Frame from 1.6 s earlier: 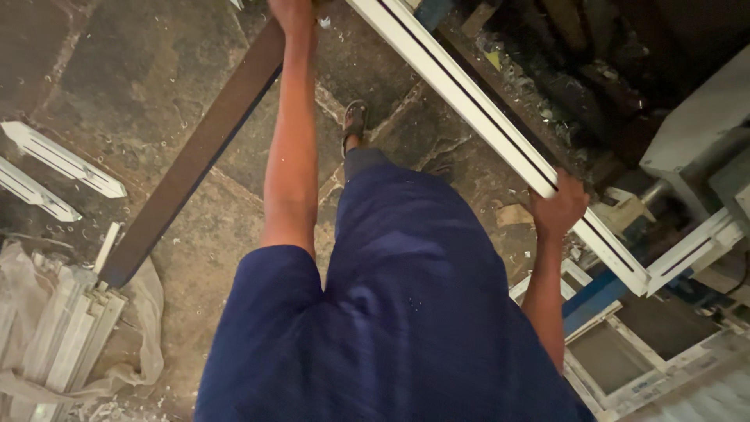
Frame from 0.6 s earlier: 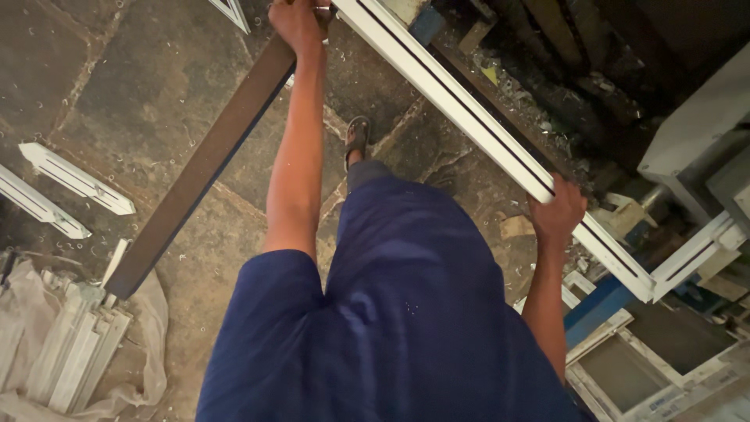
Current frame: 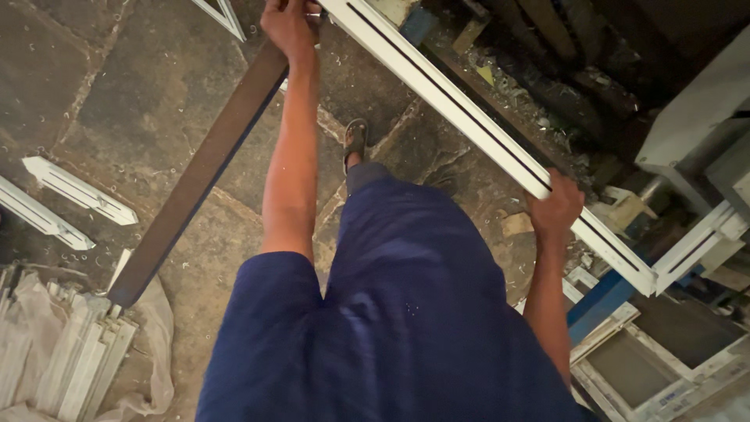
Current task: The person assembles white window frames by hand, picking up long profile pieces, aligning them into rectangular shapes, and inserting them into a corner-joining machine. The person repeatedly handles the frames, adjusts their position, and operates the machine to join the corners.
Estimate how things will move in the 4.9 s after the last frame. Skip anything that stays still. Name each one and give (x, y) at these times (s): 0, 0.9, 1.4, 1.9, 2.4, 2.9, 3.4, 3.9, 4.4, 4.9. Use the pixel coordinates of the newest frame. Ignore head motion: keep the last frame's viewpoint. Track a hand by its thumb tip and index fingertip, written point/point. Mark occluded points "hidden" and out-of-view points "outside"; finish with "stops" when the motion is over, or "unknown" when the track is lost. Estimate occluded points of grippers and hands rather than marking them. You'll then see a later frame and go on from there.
long white mitred window profile with black groove: (475, 125) (481, 127) (483, 129) (486, 126) (495, 127) (524, 157) (543, 194) (530, 187) stops
left hand: outside outside outside outside (330, 24)/(291, 6) (486, 166)/(520, 137) (522, 176)/(542, 162) (507, 177)/(531, 159) stops
right hand: (527, 190)/(548, 171) (536, 189)/(557, 175) (534, 193)/(554, 179) (542, 189)/(560, 177) (542, 187)/(560, 173) (545, 188)/(563, 173) (551, 202)/(566, 183) (649, 273)/(668, 288) (670, 292)/(661, 302) (684, 301)/(666, 300)

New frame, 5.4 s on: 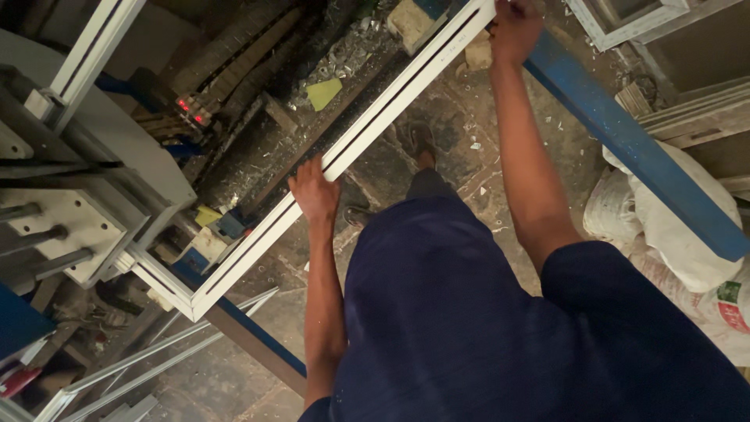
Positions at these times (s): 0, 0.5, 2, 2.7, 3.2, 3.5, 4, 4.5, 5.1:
long white mitred window profile with black groove: (349, 145) (350, 146) (374, 125) (375, 123) (373, 129) (353, 148) (340, 169) (342, 167) (320, 167)
left hand: (335, 174)/(318, 150) (334, 172)/(319, 150) (346, 171)/(328, 144) (346, 171)/(330, 146) (347, 169)/(330, 147) (345, 170)/(331, 143) (338, 175)/(329, 153) (327, 163)/(320, 146) (286, 188)/(276, 188)

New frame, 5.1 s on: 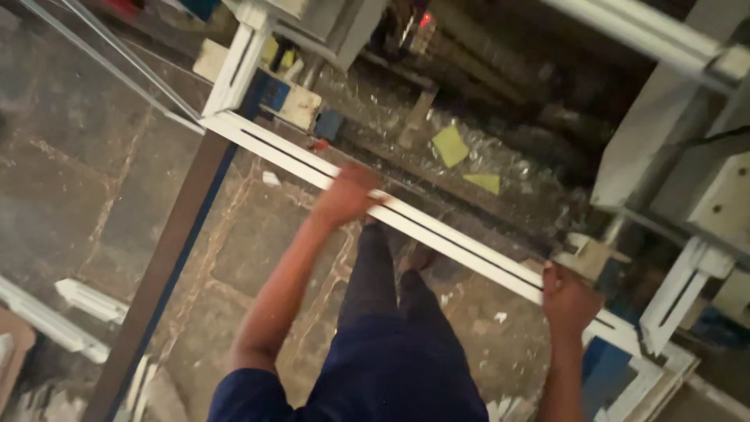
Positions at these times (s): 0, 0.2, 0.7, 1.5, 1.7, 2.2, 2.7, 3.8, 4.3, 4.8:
long white mitred window profile with black groove: (416, 225) (421, 226) (425, 228) (430, 235) (425, 233) (414, 231) (415, 229) (425, 234) (423, 239) (426, 246)
left hand: (388, 204)/(381, 188) (349, 168)/(336, 164) (342, 138)/(334, 136) (342, 137)/(329, 137) (341, 137)/(328, 139) (336, 140)/(326, 144) (339, 140)/(330, 141) (342, 138)/(328, 142) (333, 140)/(322, 144) (331, 142)/(322, 144)
right hand: (550, 266)/(556, 266) (549, 263)/(556, 265) (552, 265)/(559, 267) (551, 268)/(555, 273) (549, 267)/(556, 273) (551, 267)/(556, 273) (553, 269)/(560, 275) (553, 269)/(560, 278) (552, 277)/(556, 288) (549, 280)/(550, 290)

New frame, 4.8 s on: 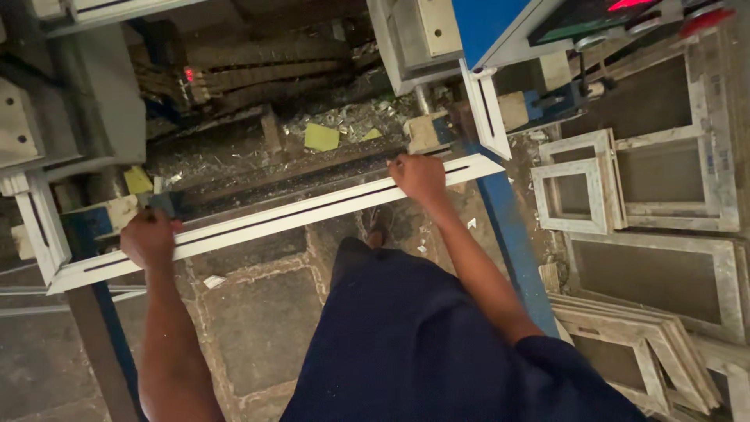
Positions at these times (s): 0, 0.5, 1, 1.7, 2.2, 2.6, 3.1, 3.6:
long white mitred window profile with black groove: (293, 216) (292, 214) (294, 217) (297, 218) (294, 218) (287, 218) (283, 216) (278, 218)

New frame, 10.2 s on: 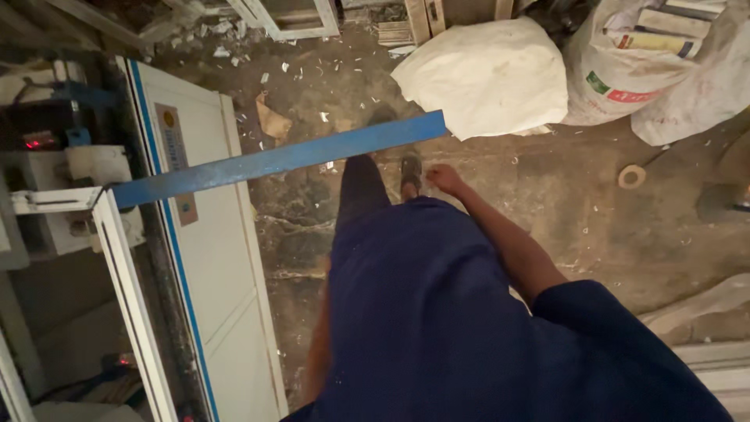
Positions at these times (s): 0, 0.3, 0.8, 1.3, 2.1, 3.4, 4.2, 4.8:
long white mitred window profile with black groove: (141, 340) (141, 340) (141, 340) (141, 340) (141, 340) (141, 340) (141, 340) (177, 337)
left hand: (354, 253)/(347, 247) (350, 247)/(344, 242) (355, 276)/(353, 275) (287, 231)/(287, 229) (286, 232)/(291, 233) (279, 254)/(295, 245) (144, 327)/(146, 322) outside
right hand: (410, 170)/(414, 175) (429, 203)/(430, 204) (383, 175)/(386, 175) (379, 198)/(387, 198) (335, 173)/(342, 168) (283, 353)/(288, 340) (171, 327)/(164, 327) (160, 283)/(139, 282)

